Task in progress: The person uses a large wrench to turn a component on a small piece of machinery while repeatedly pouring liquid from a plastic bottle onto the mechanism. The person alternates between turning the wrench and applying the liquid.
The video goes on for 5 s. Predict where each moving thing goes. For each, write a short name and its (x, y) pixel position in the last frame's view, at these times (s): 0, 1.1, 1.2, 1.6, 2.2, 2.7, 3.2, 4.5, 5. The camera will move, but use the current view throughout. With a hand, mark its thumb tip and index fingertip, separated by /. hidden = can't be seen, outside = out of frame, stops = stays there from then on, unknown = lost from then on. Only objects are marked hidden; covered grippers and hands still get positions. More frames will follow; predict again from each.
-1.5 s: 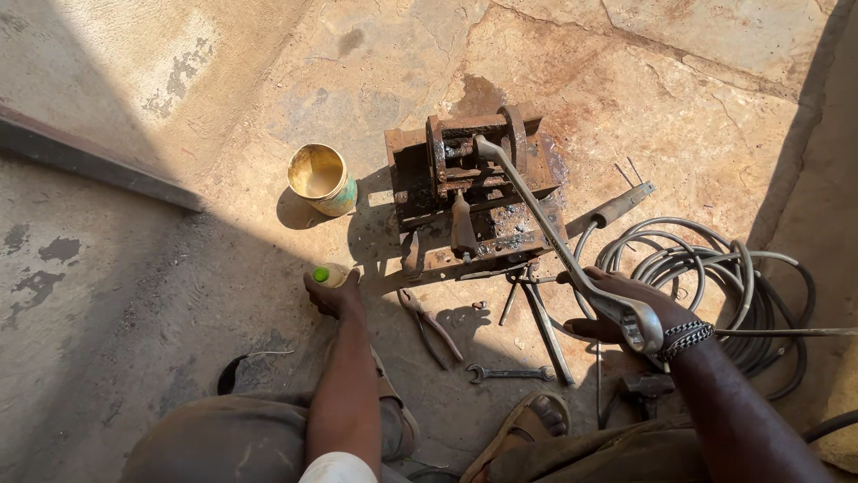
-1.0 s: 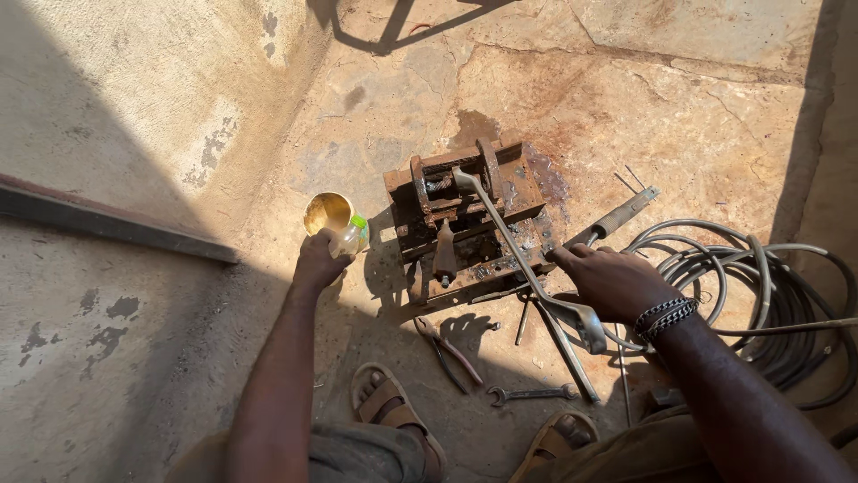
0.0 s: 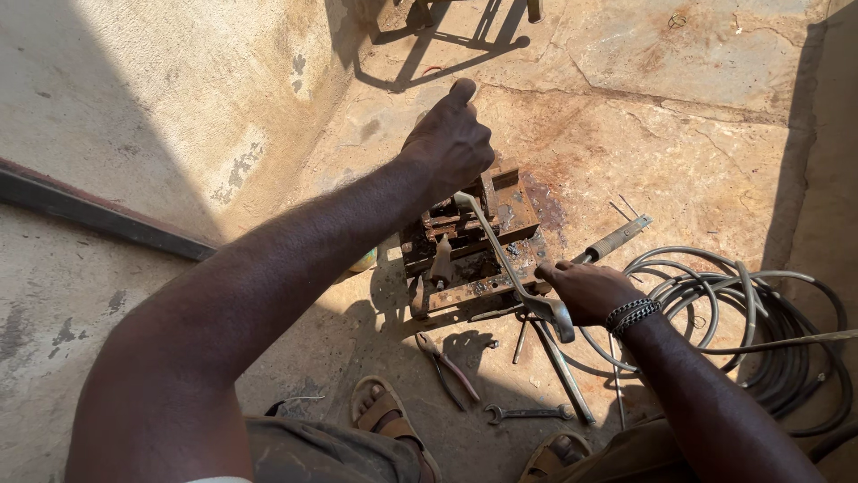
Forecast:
clear plastic bottle with green cap: hidden (365, 192) (344, 217) (372, 226) (376, 227) (379, 223) (388, 222) (502, 180) (500, 183)
left hand: (447, 161)/(443, 167) (366, 210)/(349, 167) (351, 235)/(336, 203) (372, 237)/(359, 217) (376, 240)/(362, 221) (382, 236)/(367, 218) (380, 237)/(374, 220) (397, 296)/(405, 254) (419, 289)/(425, 255)
right hand: (559, 297)/(545, 271) (562, 272)/(535, 233) (540, 271)/(520, 221) (487, 274)/(500, 271) (487, 272)/(492, 266) (484, 271)/(493, 267) (485, 267)/(497, 269) (478, 195)/(492, 172) (477, 195)/(495, 173)

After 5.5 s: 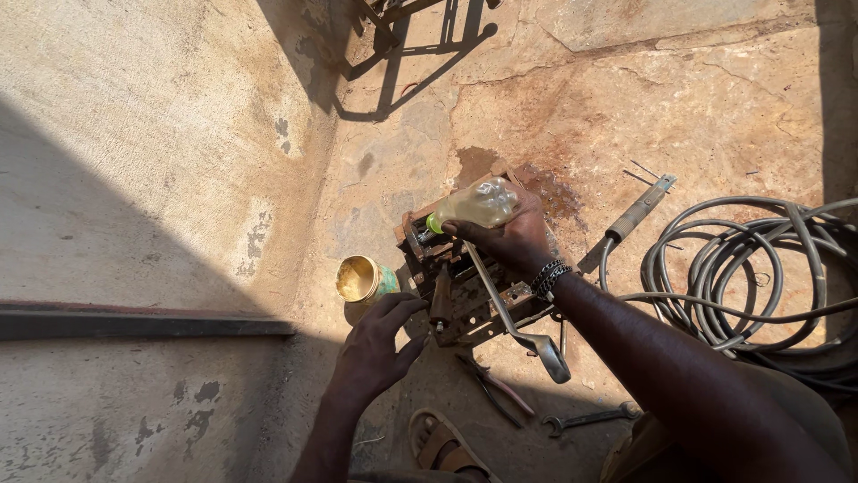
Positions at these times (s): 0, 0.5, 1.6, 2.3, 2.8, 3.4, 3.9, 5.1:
clear plastic bottle with green cap: (475, 207) (466, 205) (396, 343) stops
large offset ring wrench: (493, 295) (493, 295) (493, 295) (493, 295) (493, 295) (502, 303) (506, 309) (451, 109)
left hand: (426, 341)/(424, 301) (419, 316)/(407, 271) (391, 345)/(384, 334) (384, 291)/(353, 266) (459, 291)/(459, 301) (435, 287)/(444, 281) (448, 288)/(455, 284) (449, 296)/(455, 292)
right hand: (451, 231)/(467, 198) (443, 232)/(459, 196) (505, 157)/(492, 155) (470, 196)/(464, 195) (504, 373)/(468, 316) (539, 354)/(503, 297) (545, 363)/(514, 305) (452, 63)/(458, 112)

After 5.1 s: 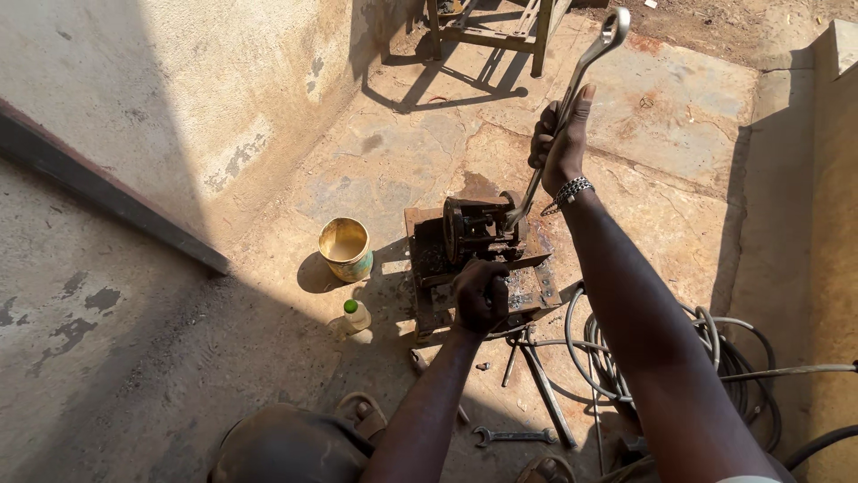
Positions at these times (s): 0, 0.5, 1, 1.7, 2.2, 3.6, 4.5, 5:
large offset ring wrench: (559, 127) (514, 121) (505, 123) (508, 124) (509, 120) (578, 259) (513, 133) (517, 128)
right hand: (593, 94)/(561, 133) (527, 72)/(515, 116) (518, 71)/(509, 115) (517, 72)/(510, 116) (498, 89)/(505, 121) (570, 239)/(566, 259) (526, 76)/(513, 118) (514, 83)/(503, 102)

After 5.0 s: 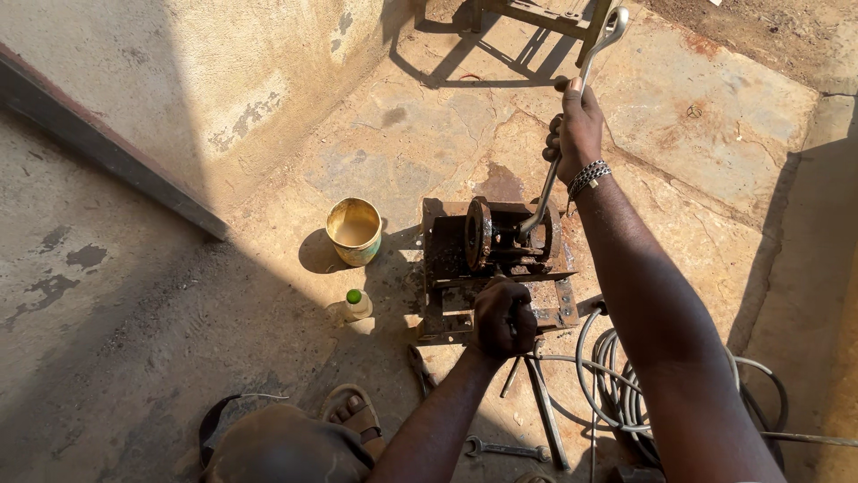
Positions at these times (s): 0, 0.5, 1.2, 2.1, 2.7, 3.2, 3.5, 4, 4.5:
large offset ring wrench: (564, 129) (562, 120) (631, 275) (655, 278) (559, 135) (566, 133) (568, 144) (565, 132) (571, 130)
right hand: (574, 78)/(556, 97) outside/(595, 22) (718, 343)/(715, 310) (656, 251)/(628, 275) (584, 89)/(559, 125) (596, 84)/(569, 124) stops

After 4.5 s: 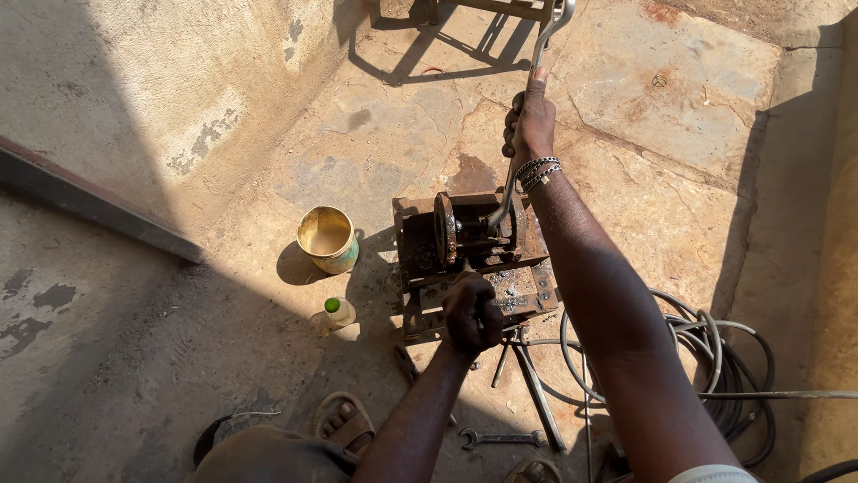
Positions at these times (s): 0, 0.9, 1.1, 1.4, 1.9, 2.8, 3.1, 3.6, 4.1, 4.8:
large offset ring wrench: (524, 115) (547, 115) (547, 120) (542, 116) (520, 108) (540, 117) (542, 117) (577, 272) (546, 315) (552, 316)
left hand: (493, 296)/(489, 295) (491, 295)/(489, 295) (492, 295)/(490, 294) (492, 295)/(490, 295) (492, 295)/(491, 295) (491, 295)/(489, 294) (488, 294)/(487, 295) (488, 294)/(488, 293) (490, 293)/(490, 293) (414, 312)/(373, 298)
right hand: (545, 68)/(526, 111) (570, 87)/(540, 124) (577, 82)/(544, 118) (568, 77)/(539, 116) (536, 67)/(517, 112) (559, 35)/(542, 69) (540, 48)/(548, 68) (572, 300)/(593, 296) (542, 359)/(548, 349) (546, 355)/(559, 319)

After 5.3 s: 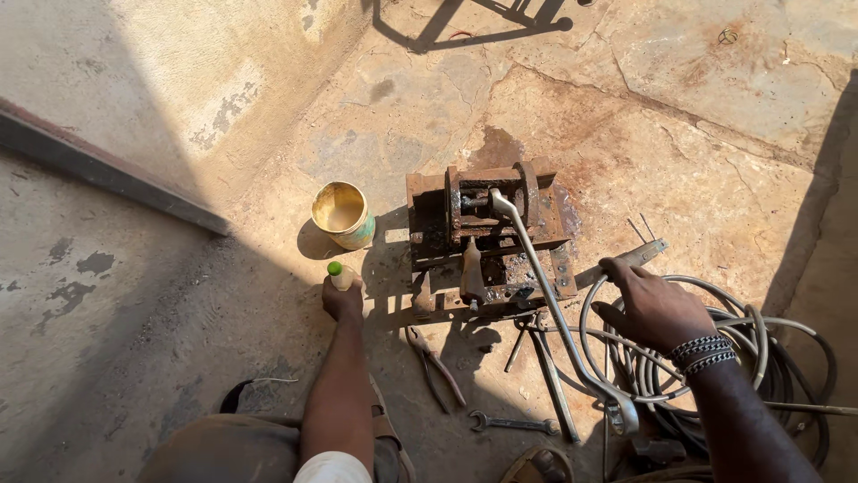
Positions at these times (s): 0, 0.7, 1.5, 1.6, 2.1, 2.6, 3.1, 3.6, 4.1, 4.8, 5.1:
clear plastic bottle with green cap: (343, 276) (622, 176) (581, 206) (579, 208) (579, 204) (584, 206) (587, 207) (585, 198) (456, 242) (335, 288) (337, 288)
left hand: (363, 272)/(339, 267) (613, 239)/(576, 155) (350, 285)/(324, 226) (352, 286)/(327, 226) (353, 288)/(332, 228) (358, 292)/(338, 232) (359, 291)/(338, 232) (373, 291)/(351, 241) (438, 231)/(445, 210) (353, 281)/(325, 272) (349, 293)/(309, 269)
right hand: (594, 305)/(607, 258) (664, 197)/(648, 156) (567, 212)/(599, 178) (569, 212)/(601, 178) (570, 211)/(602, 179) (572, 214)/(604, 181) (574, 214)/(607, 182) (586, 205)/(614, 173) (501, 281)/(501, 228) (575, 256)/(575, 227) (546, 290)/(526, 253)

